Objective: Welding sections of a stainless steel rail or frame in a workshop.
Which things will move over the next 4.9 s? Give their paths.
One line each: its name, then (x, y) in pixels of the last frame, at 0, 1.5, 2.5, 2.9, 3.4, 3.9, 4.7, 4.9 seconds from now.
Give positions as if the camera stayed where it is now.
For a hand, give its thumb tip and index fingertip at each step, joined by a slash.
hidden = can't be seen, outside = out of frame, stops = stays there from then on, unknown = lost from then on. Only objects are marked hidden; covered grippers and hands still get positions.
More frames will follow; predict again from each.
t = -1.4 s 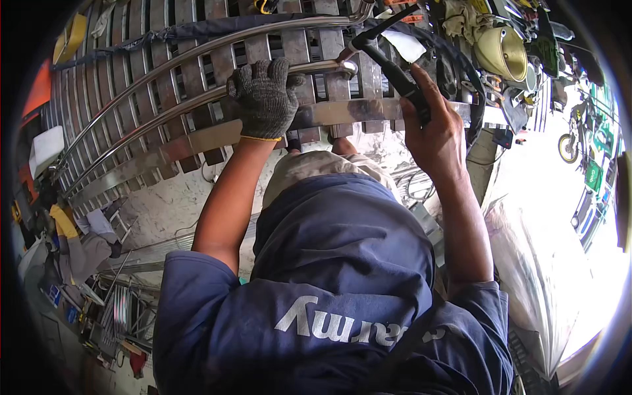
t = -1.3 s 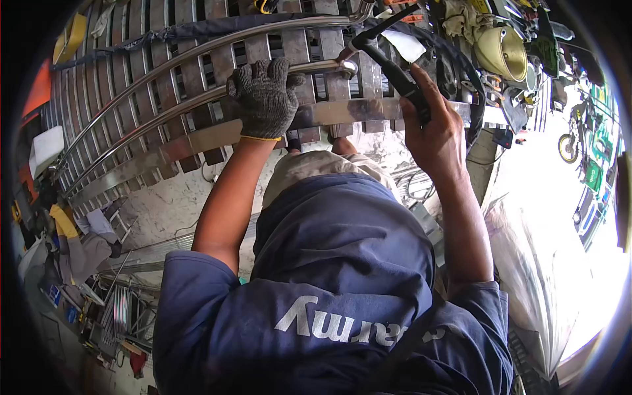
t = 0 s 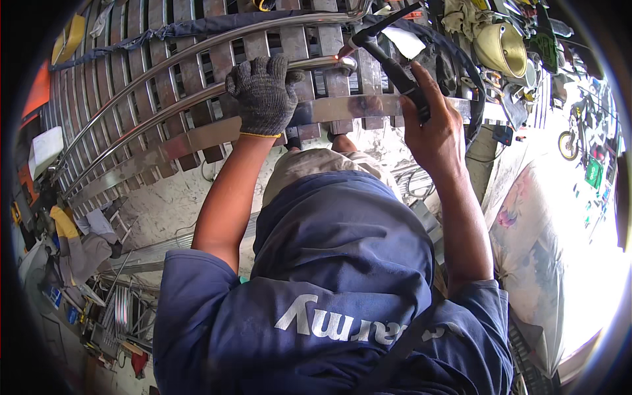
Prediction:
right hand: (405, 100)/(414, 63) (404, 100)/(414, 64) (403, 104)/(413, 66) (405, 104)/(415, 67) (404, 105)/(415, 67) (404, 107)/(415, 70) stops

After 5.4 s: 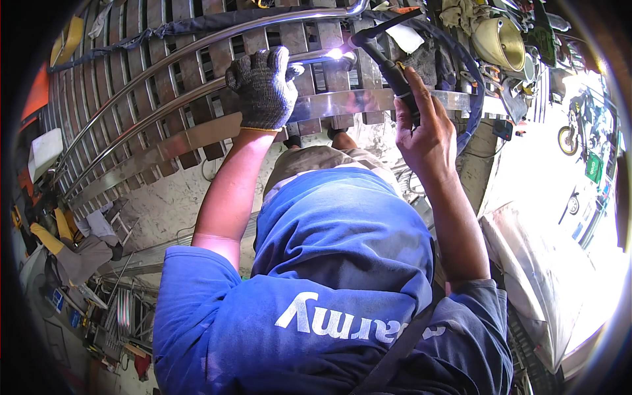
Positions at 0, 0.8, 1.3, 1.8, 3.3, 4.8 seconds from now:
black TIG welding torch: (390, 70) (388, 71) (389, 73) (387, 73) (389, 71) (464, 67)
right hand: (402, 106)/(409, 70) (399, 105)/(413, 67) (397, 106)/(412, 70) (396, 108)/(411, 72) (394, 102)/(413, 67) (461, 92)/(491, 74)

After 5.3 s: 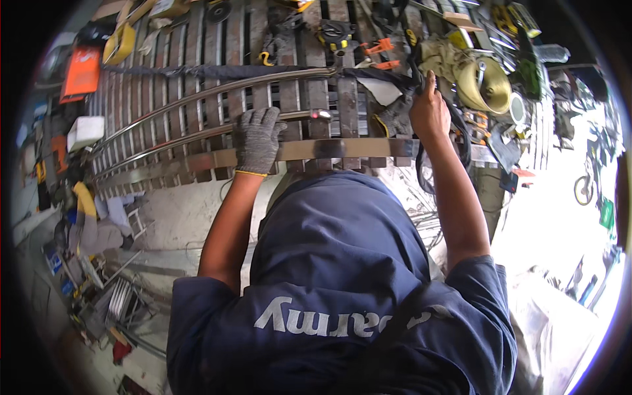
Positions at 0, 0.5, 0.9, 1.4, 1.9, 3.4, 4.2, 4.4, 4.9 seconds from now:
black TIG welding torch: (417, 71) (414, 78) (404, 59) stops
curved stainless steel tube with elbow ends: (205, 133) (195, 143) (194, 147) (213, 141) (229, 154) (240, 136) (196, 124) (87, 132) (169, 171)
left hand: (282, 124)/(277, 110) (255, 137)/(248, 121) (192, 149)/(187, 137) (165, 156)/(157, 153) (145, 192)/(142, 181) (202, 254)/(208, 245) (191, 219)/(186, 220) (121, 184)/(123, 194) (170, 198)/(166, 204)
right hand: (416, 97)/(433, 73) (414, 101)/(427, 81) (328, 166)/(341, 162) (226, 147)/(234, 147) (199, 141)/(184, 178) (205, 231)/(208, 189) (197, 222)/(214, 168) (210, 194)/(231, 162) (244, 203)/(251, 181)

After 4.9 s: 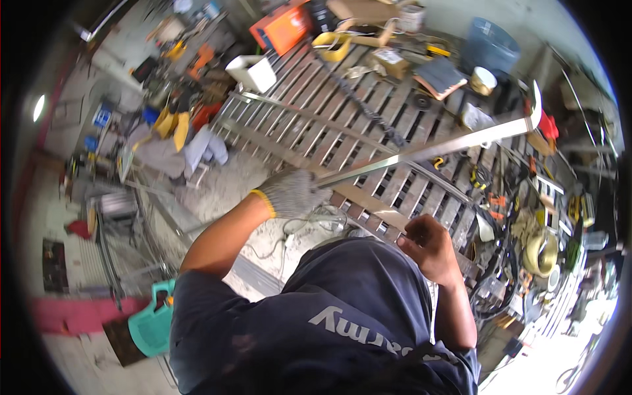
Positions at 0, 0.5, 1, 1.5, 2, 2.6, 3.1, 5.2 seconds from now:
curved stainless steel tube with elbow ends: (341, 176) (290, 187) (346, 154) (212, 32) (265, 80) (290, 139) (274, 137) (319, 172)
left hand: (327, 193)/(308, 193) (331, 200)/(332, 194) (356, 171)/(345, 156) outside (224, 49)/(236, 57) (302, 143)/(298, 140) (278, 141)/(263, 136) (381, 232)/(377, 207)
right hand: (398, 241)/(408, 232) (403, 233)/(400, 230) (418, 241)/(421, 229) (389, 230)/(401, 213) (409, 221)/(432, 187) (412, 217)/(418, 210) (388, 192)/(387, 188) unknown

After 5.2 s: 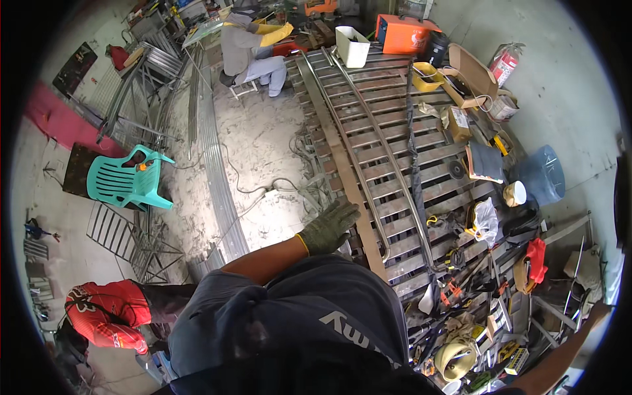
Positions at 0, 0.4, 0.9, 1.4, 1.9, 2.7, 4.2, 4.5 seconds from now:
curved stainless steel tube with elbow ends: (342, 140) (342, 140) (372, 159) (385, 180) (382, 170) (380, 169) (372, 169) (372, 172)
small stainless steel tube fitting: hidden hidden hidden (416, 313) (396, 303) (406, 269) (391, 263) (388, 264)
left hand: (351, 235)/(365, 214) (357, 234)/(372, 216) (365, 252)/(380, 234) (380, 247)/(393, 249) (384, 245)/(394, 247) (384, 245)/(409, 247) (384, 253)/(402, 249) (376, 258)/(396, 261)

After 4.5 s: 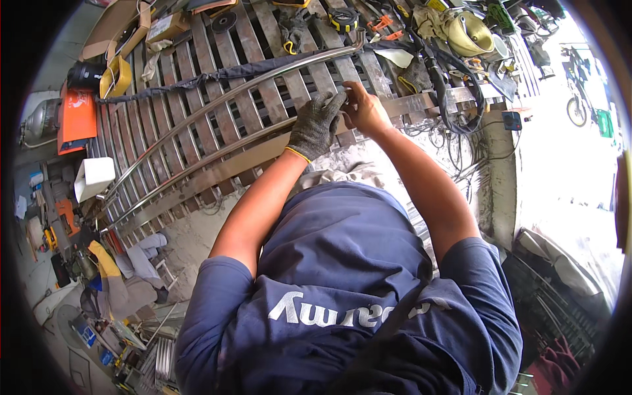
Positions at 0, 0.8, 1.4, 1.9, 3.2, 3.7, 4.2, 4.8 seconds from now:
curved stainless steel tube with elbow ends: (222, 153) (239, 140) (243, 145) (247, 150) (251, 147) stops
small stainless steel tube fitting: (345, 102) (336, 111) (326, 101) stops
left hand: (338, 118)/(342, 93) (341, 143)/(334, 109) (325, 131)/(319, 96) (335, 131)/(325, 91) (326, 124)/(324, 104) (332, 132)/(323, 95) (328, 133)/(325, 95) (327, 132)/(333, 98)
right hand: (347, 107)/(344, 87) (332, 118)/(335, 85) (338, 106)/(334, 71) (333, 109)/(331, 75) (329, 111)/(341, 95) (334, 109)/(336, 73) (379, 78)/(399, 59) (420, 54)/(427, 42)

